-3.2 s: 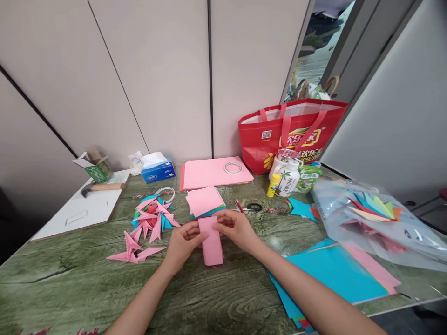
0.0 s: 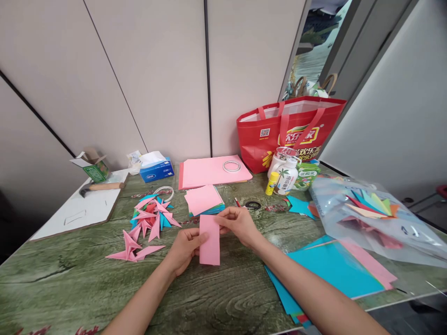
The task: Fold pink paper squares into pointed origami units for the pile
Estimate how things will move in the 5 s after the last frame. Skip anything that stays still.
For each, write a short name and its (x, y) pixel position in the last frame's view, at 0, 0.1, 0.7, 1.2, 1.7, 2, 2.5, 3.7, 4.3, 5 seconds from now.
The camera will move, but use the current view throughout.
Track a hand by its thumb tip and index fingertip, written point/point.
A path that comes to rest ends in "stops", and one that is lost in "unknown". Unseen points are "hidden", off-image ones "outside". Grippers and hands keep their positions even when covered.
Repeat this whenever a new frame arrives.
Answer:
pink paper square: (210, 240) (210, 240) (210, 241) (209, 241) (210, 242) (210, 240) (208, 242) (214, 254) (213, 245) (219, 230)
left hand: (209, 234)/(213, 237) (209, 234)/(213, 237) (212, 238)/(212, 238) (212, 239)/(212, 239) (212, 238)/(213, 238) (212, 237)/(212, 240) (212, 239)/(211, 240) (218, 250)/(202, 257) (211, 235)/(206, 250) (211, 235)/(212, 247)
right hand: (216, 220)/(218, 221) (216, 220)/(218, 221) (215, 221)/(217, 221) (214, 222)/(216, 222) (214, 223)/(217, 222) (212, 221)/(218, 221) (212, 221)/(212, 219) (212, 221)/(208, 224) (212, 228)/(214, 226) (221, 210)/(226, 204)

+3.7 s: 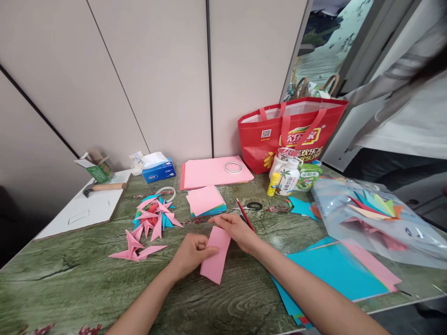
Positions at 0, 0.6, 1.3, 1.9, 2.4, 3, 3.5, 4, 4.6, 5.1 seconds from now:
pink paper square: (217, 254) (215, 245) (221, 230) (211, 233) (213, 242) (206, 229) (205, 226) (213, 219) (214, 220) (208, 240)
left hand: (220, 250)/(204, 257) (213, 235)/(208, 250) (213, 235)/(214, 247) (209, 231)/(209, 229) (204, 229)/(205, 225) (193, 221)/(191, 227) (190, 218)/(189, 224) (203, 229)/(204, 233) (210, 236)/(211, 237) (208, 231)/(209, 232)
right hand: (214, 221)/(210, 225) (214, 228)/(216, 227) (222, 211)/(227, 205) (212, 230)/(211, 221) (211, 233)/(208, 234) (212, 230)/(213, 226) (217, 221)/(219, 221) (226, 208)/(224, 210) (219, 220)/(220, 211) (211, 232)/(210, 224)

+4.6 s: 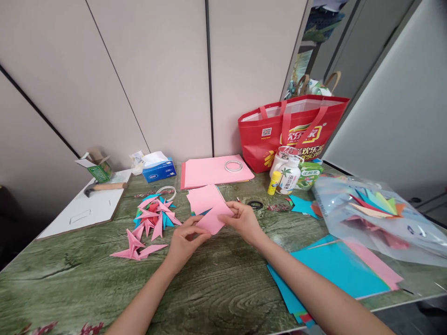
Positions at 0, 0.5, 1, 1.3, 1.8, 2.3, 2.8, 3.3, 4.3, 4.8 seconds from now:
pink paper square: (214, 219) (209, 238) (210, 245) (215, 250) (202, 231) (204, 232) (203, 233) (200, 232) (203, 235) (203, 235)
black-handled scissors: (253, 205) (253, 205) (253, 205) (253, 205) (243, 215) (238, 195) (263, 179) (229, 214) (231, 221) (232, 222)
red pencil: (238, 199) (238, 199) (238, 199) (238, 199) (238, 199) (247, 213) (264, 245) stops
left hand: (210, 235)/(211, 236) (208, 230)/(209, 231) (211, 234)/(215, 236) (215, 238)/(218, 244) (201, 223)/(199, 222) (201, 225)/(197, 210) (204, 229)/(206, 219) (203, 229)/(206, 217) (206, 231)/(210, 218) (206, 232)/(211, 219)
right hand: (219, 219)/(220, 210) (211, 231)/(211, 223) (215, 222)/(213, 226) (218, 220)/(220, 232) (257, 206)/(252, 205) (260, 196)/(255, 191) (263, 186)/(264, 173) (228, 229)/(221, 212) (226, 236)/(222, 223) (227, 235)/(226, 227)

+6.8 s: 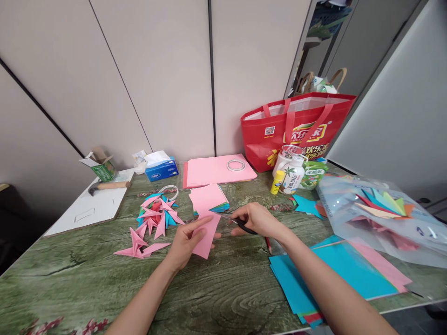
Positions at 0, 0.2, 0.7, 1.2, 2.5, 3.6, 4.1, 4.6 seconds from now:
pink paper square: (206, 234) (206, 234) (206, 234) (206, 235) (206, 234) (211, 224) (216, 217) (217, 225)
black-handled scissors: (236, 221) (236, 219) (236, 221) (238, 222) (247, 204) stops
left hand: (209, 231)/(213, 219) (209, 231)/(213, 218) (208, 231)/(213, 219) (208, 231)/(213, 218) (208, 224)/(207, 216) (207, 229)/(207, 209) (203, 233)/(208, 213) (211, 239)/(220, 229)
right hand: (231, 235)/(234, 226) (231, 236)/(231, 223) (230, 237)/(234, 227) (231, 235)/(235, 227) (215, 228)/(214, 218) (220, 220)/(216, 201) (225, 217)/(217, 208) (222, 224)/(213, 220)

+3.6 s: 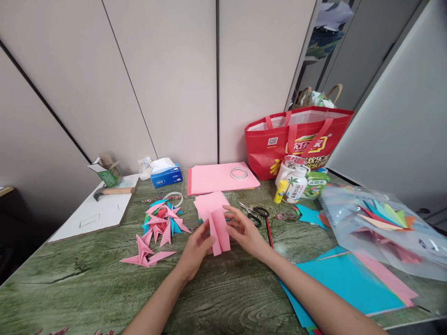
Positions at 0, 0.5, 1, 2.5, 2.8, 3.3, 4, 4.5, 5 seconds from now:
pink paper square: (219, 232) (223, 224) (224, 233) (215, 223) (218, 220) (214, 219) (213, 218) (215, 218) (217, 217)
left hand: (216, 236)/(215, 217) (211, 240)/(216, 220) (219, 247)/(228, 237) (210, 238)/(212, 225) (212, 233)/(203, 210) (209, 229)/(194, 207) (215, 238)/(216, 226) stops
right hand: (228, 228)/(223, 209) (232, 225)/(225, 216) (230, 231)/(221, 228) (233, 233)/(222, 217) (235, 234)/(222, 214) (229, 238)/(219, 217) (223, 236)/(217, 220) (223, 234)/(223, 232) (225, 231)/(225, 227)

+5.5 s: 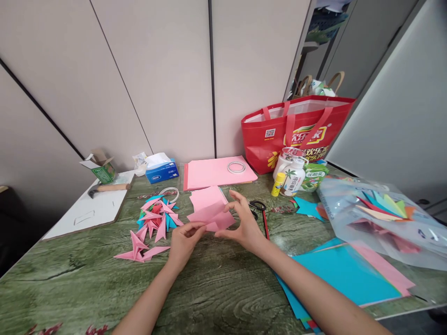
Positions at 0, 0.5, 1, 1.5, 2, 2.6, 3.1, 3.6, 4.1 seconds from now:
pink paper square: (213, 217) (218, 222) (220, 226) (219, 228) (217, 229) (218, 230) stops
left hand: (207, 229)/(206, 226) (210, 230)/(205, 215) (210, 231)/(210, 223) (207, 228)/(208, 223) (208, 229)/(207, 225) (209, 231)/(207, 226) (209, 232)/(207, 229) (209, 231)/(209, 230) (208, 230)/(205, 233)
right hand: (217, 236)/(221, 208) (215, 229)/(222, 208) (218, 233)/(222, 207) (214, 236)/(219, 213) (216, 233)/(217, 217) (214, 234)/(217, 220) (215, 234)/(217, 230) (216, 232)/(219, 230) (217, 233)/(215, 224)

